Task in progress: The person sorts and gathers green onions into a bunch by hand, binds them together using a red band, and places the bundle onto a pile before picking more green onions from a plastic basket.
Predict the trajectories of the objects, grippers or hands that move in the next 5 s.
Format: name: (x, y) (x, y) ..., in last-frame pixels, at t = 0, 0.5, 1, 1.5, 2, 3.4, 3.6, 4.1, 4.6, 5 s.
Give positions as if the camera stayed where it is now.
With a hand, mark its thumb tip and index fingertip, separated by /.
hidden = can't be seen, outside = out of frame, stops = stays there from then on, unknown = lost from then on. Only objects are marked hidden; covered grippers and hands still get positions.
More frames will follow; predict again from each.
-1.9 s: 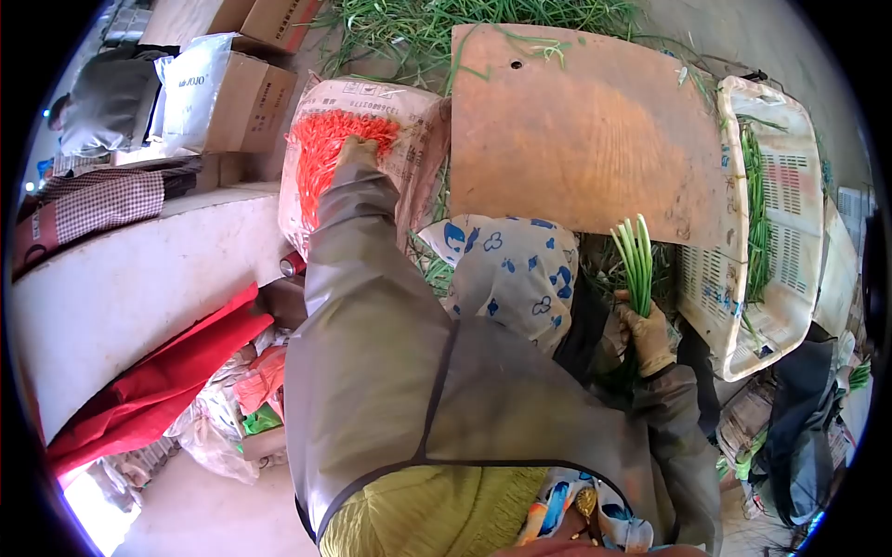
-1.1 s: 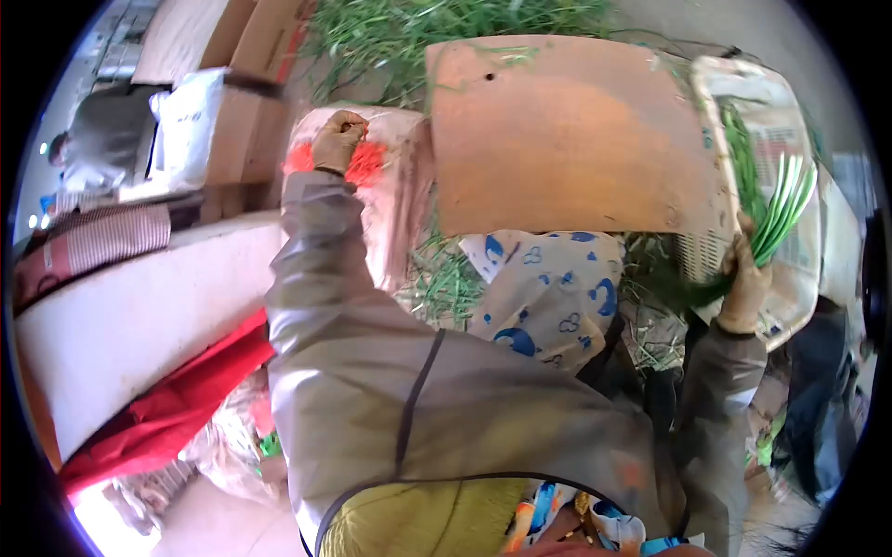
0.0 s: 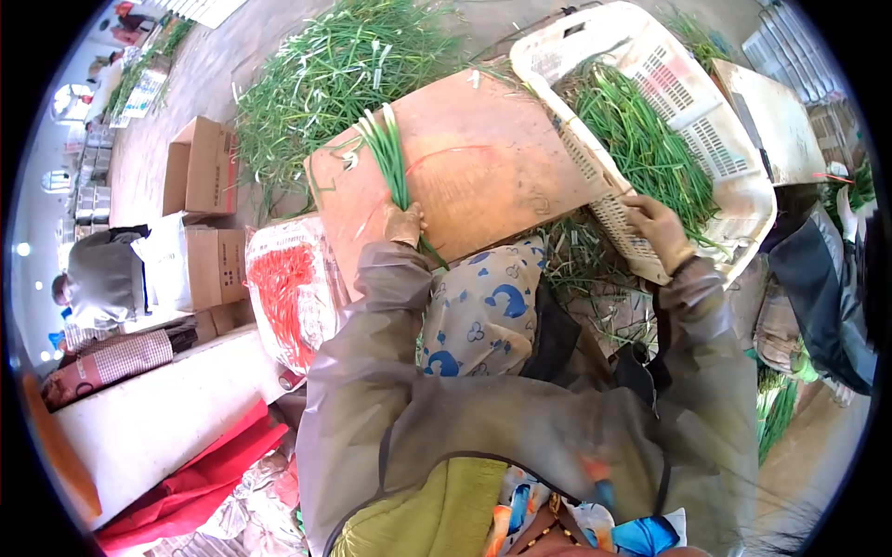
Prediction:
small bunch of trimmed green onions: (392, 167) (394, 190) stops
thin red band: (429, 155) (459, 152) (459, 152) (459, 152) (459, 152) (459, 152) (459, 152) (459, 152) hidden hidden
large handful of green onions: hidden (656, 168) (656, 168) (656, 168) (650, 176) (705, 191) (762, 237) (708, 414) (540, 499) (527, 460)
left hand: (416, 204)/(402, 198) (407, 215)/(374, 190) (620, 227)/(630, 204) (620, 234)/(631, 212) (624, 238)/(633, 216) (601, 235)/(607, 213) (607, 257)/(613, 224) (679, 390)/(732, 364) (529, 521)/(559, 466) (509, 486)/(532, 450)
right hand: (628, 211)/(623, 202) (671, 209)/(675, 202) (658, 220)/(668, 200) (678, 229)/(683, 231) (655, 237)/(666, 243) (740, 239)/(739, 223) (776, 279)/(773, 265) (731, 424)/(730, 374) (756, 463)/(748, 442) (703, 421)/(692, 393)

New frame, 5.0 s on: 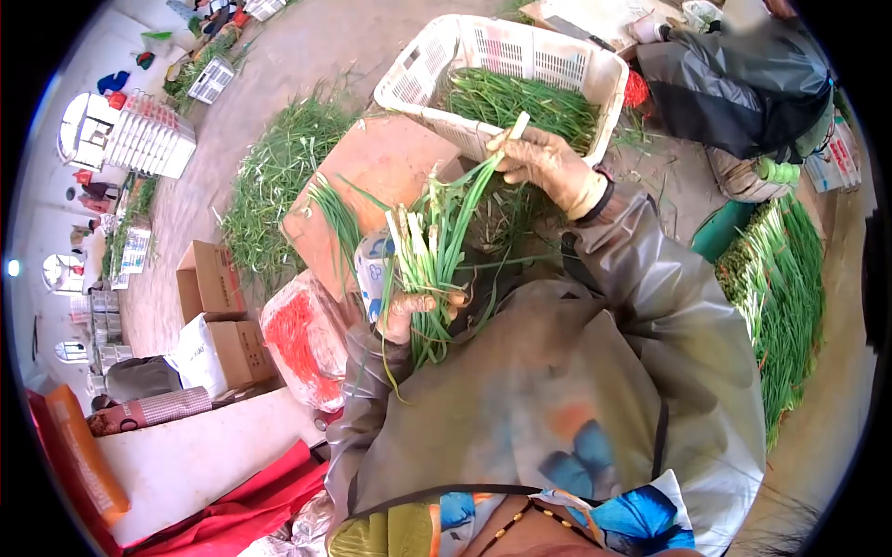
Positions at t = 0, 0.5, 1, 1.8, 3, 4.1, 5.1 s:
large handful of green onions: (428, 272) (388, 280) (410, 242) (412, 238) (415, 247) (418, 250) (359, 269)
bunch of sorted green onions: hidden (578, 132) (461, 229) (477, 189) (462, 224) (464, 225) (479, 238)
left hand: (431, 306)/(451, 284) (399, 307)/(411, 261) (434, 258)/(428, 232) (431, 248)/(428, 227) (431, 259)/(425, 234) (428, 263)/(433, 241) (380, 268)/(372, 255)
right hand: (510, 145)/(494, 144) (563, 89)/(557, 85) (448, 225)/(437, 195) (447, 181)/(444, 178) (431, 229)/(435, 223) (427, 227)/(432, 224) (464, 227)/(467, 218)

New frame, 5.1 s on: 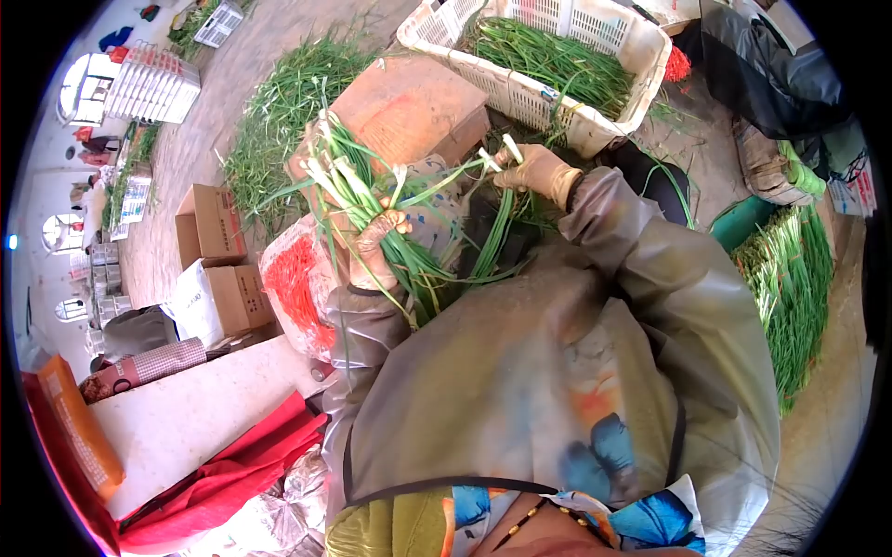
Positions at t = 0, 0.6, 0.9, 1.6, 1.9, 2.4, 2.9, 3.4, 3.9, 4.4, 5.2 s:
large handful of green onions: (371, 216) (449, 198) (446, 199) (432, 211) (436, 208) (428, 206) (422, 203) (427, 201) (426, 197) (420, 207) (436, 202)
bunch of sorted green onions: (507, 192) (513, 164) (531, 154) (523, 144) (496, 191) (516, 188) (509, 197) (491, 204) (488, 207) (534, 162) (512, 200)
left hand: (397, 216)/(388, 201) (474, 218)/(471, 199) (473, 223)/(467, 207) (448, 225)/(455, 199) (446, 218)/(455, 196) (455, 223)/(445, 197) (445, 216)/(435, 195) (458, 211)/(450, 190) (453, 212)/(453, 195) (434, 199)/(437, 178) (444, 196)/(450, 182)
right hand: (492, 178)/(495, 168) (481, 139)/(482, 142) (499, 112)/(498, 119) (507, 94)/(511, 90) (454, 179)/(461, 174) (479, 180)/(480, 183) (467, 184)/(469, 178) (456, 191)/(448, 174) (463, 189)/(456, 184) (532, 103)/(519, 105) (469, 166)/(479, 173)

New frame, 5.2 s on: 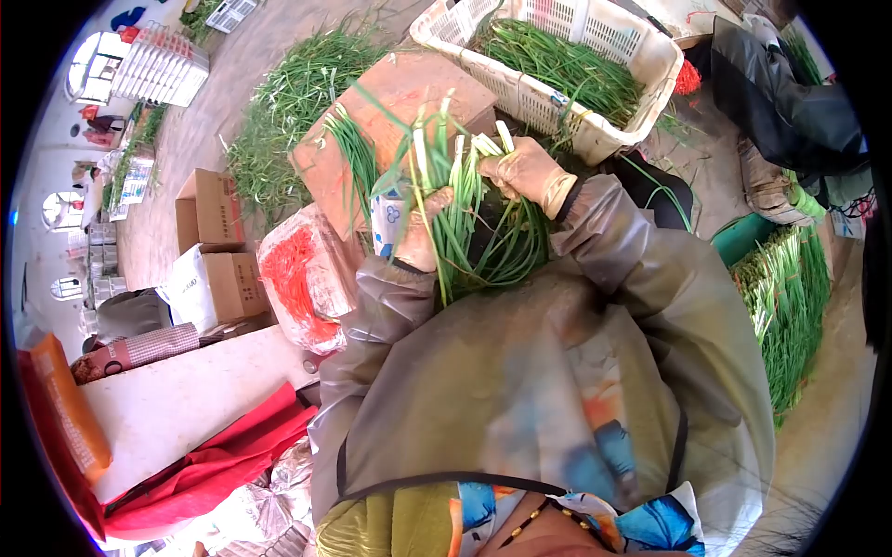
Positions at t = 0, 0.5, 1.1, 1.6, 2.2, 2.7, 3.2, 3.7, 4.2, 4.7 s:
large handful of green onions: (443, 199) (440, 200) (429, 196) (414, 206) (413, 197) (433, 189) (418, 186) (437, 183) (433, 210) (425, 216)
bunch of sorted green onions: (519, 202) (522, 203) (502, 198) (514, 201) (494, 208) (487, 209) (487, 198) (495, 219) (530, 185) (560, 184)
left hand: (452, 194)/(458, 181) (458, 205)/(452, 187) (449, 202)/(443, 183) (436, 198)/(429, 180) (439, 197)/(429, 179) (457, 188)/(461, 173) (433, 180)/(438, 178) (450, 182)/(448, 167) (450, 197)/(456, 175) (437, 211)/(442, 208)
right hand: (477, 166)/(488, 174) (494, 171)/(501, 175) (456, 178)/(460, 164) (479, 167)/(479, 168) (461, 181)/(457, 169) (459, 174)/(457, 170) (464, 162)/(459, 147) (469, 208)/(459, 174) (488, 134)/(488, 132) (543, 114)/(538, 108)

